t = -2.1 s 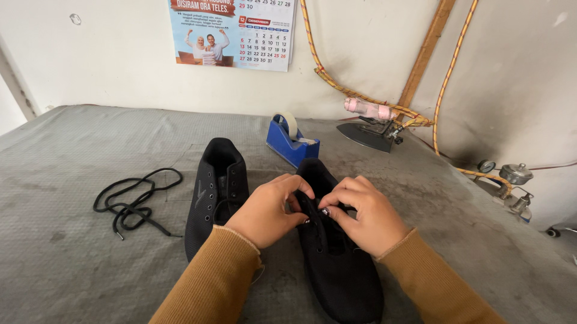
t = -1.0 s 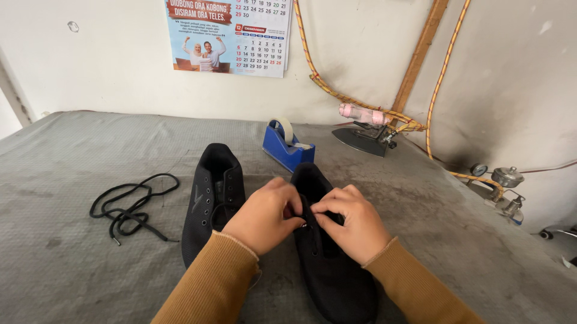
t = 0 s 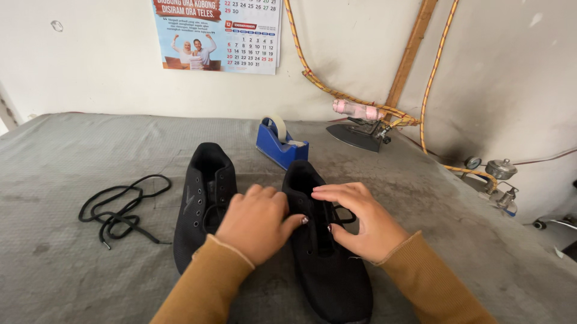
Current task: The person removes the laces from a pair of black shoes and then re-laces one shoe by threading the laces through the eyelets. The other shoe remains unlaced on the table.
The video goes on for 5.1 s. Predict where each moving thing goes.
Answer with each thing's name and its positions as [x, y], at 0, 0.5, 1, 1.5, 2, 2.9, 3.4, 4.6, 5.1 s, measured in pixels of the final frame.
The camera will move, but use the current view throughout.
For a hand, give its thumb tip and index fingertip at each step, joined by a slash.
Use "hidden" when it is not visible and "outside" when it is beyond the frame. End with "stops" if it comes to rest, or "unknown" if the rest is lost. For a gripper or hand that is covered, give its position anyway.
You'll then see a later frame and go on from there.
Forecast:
black shoelace: [293, 219] [258, 196] [309, 214] [266, 185] [296, 193] [280, 214] [299, 217] stops
left hand: [297, 217]/[279, 212] [236, 180]/[226, 181] [307, 220]/[304, 205] [172, 140]/[188, 120] [288, 188]/[296, 210] [274, 172]/[288, 172] [298, 222]/[290, 215] [296, 216]/[299, 209] [289, 219]/[288, 223]
right hand: [334, 232]/[316, 196] [334, 227]/[317, 197] [337, 215]/[322, 196] [314, 228]/[306, 222] [308, 205]/[303, 195] [302, 223]/[298, 216] [307, 218]/[302, 199] [312, 215]/[311, 201] [313, 216]/[308, 207]

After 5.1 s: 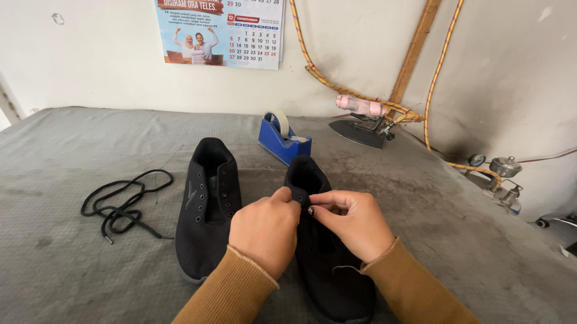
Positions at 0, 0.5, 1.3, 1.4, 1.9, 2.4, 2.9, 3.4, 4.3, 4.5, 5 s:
black shoelace: [305, 210] [297, 224] [309, 209] [313, 207] [350, 196] [364, 184] [284, 206] [332, 201] [334, 209] stops
left hand: [292, 214]/[291, 219] [301, 216]/[296, 214] [291, 225]/[286, 223] [295, 222]/[288, 219] [293, 195]/[284, 213] [314, 199]/[308, 167] [280, 161]/[290, 144] [321, 185]/[324, 182] [328, 204]/[324, 194] stops
right hand: [316, 211]/[311, 202] [317, 215]/[313, 207] [346, 197]/[343, 195] [353, 192]/[349, 191] [406, 173]/[406, 175] [427, 156]/[421, 154] [333, 195]/[321, 186] [340, 206]/[339, 198] [345, 205]/[344, 198] [344, 206]/[343, 198] [344, 206]/[338, 194]

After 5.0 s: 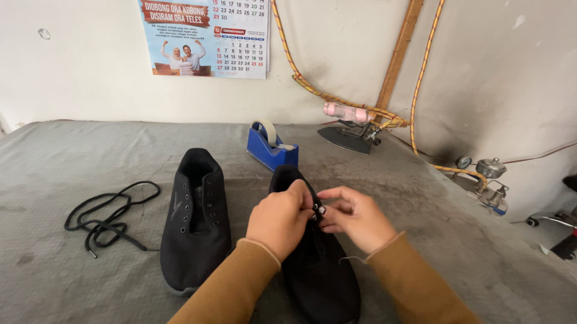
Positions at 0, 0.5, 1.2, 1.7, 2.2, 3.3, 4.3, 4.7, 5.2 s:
black shoelace: [316, 213] [314, 218] [356, 195] [348, 204] [356, 203] [310, 205] [333, 208] [292, 201] [359, 176]
left hand: [310, 210]/[305, 204] [303, 212]/[304, 204] [280, 203]/[280, 205] [290, 212]/[269, 194] [262, 215]/[251, 230] [302, 208]/[301, 204] [288, 205]/[293, 195] [279, 205]/[283, 187] [287, 217]/[292, 206]
right hand: [324, 211]/[319, 200] [320, 221]/[319, 221] [413, 174]/[406, 173] [417, 180]/[417, 185] [434, 179]/[436, 185] [315, 205]/[317, 195] [359, 150]/[355, 147] [304, 204]/[304, 198] [416, 149]/[416, 146]

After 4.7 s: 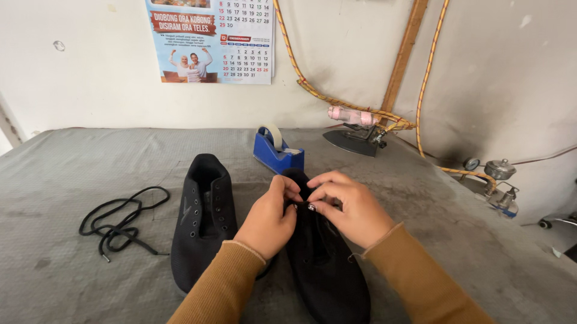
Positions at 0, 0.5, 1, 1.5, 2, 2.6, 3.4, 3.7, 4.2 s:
black shoelace: [305, 203] [371, 179] [348, 201] [299, 210] [297, 209] [294, 215] [259, 225] [280, 232] [282, 196]
left hand: [291, 208]/[295, 190] [300, 220]/[305, 208] [292, 220]/[301, 202] [289, 219]/[292, 203] [290, 218]/[290, 204] [287, 217]/[284, 211] [236, 204]/[234, 184] [277, 229]/[298, 193] [246, 160]/[266, 174]
right hand: [316, 207]/[316, 201] [429, 151]/[429, 149] [343, 169]/[340, 164] [305, 210]/[302, 206] [304, 212]/[300, 209] [316, 204]/[300, 211] [295, 223]/[291, 212] [289, 232]/[288, 221] [304, 207]/[306, 210]

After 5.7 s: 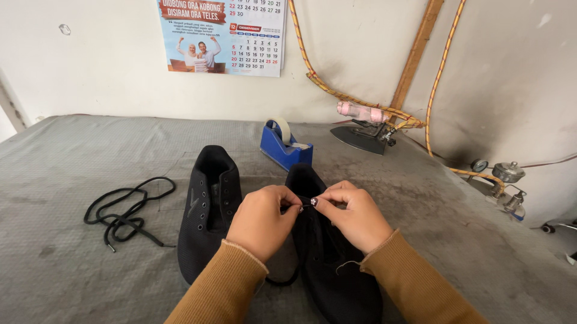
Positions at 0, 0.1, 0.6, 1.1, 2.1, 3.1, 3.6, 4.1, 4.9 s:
black shoelace: [307, 205] [306, 205] [305, 206] [305, 207] [307, 209] [330, 198] [352, 195] [381, 209] [291, 207]
left hand: [298, 208]/[295, 205] [297, 210]/[295, 207] [294, 211]/[292, 212] [290, 214]/[290, 213] [292, 211]/[287, 209] [248, 206]/[262, 199] [248, 206]/[261, 200] [316, 192]/[311, 148] [294, 150]/[289, 146]
right hand: [316, 203]/[315, 203] [317, 203]/[316, 204] [316, 204]/[315, 206] [312, 210]/[311, 205] [322, 207]/[320, 207] [409, 181]/[403, 179] [458, 177]/[452, 169] [425, 149]/[418, 146] [325, 203]/[326, 202]

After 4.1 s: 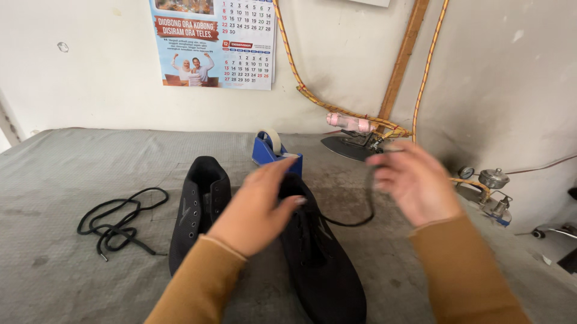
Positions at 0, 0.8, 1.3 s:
black shoelace: [365, 214] [278, 214] [314, 216]
left hand: [299, 199]/[292, 156] [278, 159]/[274, 156] [306, 212]/[306, 210]
right hand: [404, 156]/[397, 153] [312, 210]/[313, 209] [320, 213]/[316, 204]

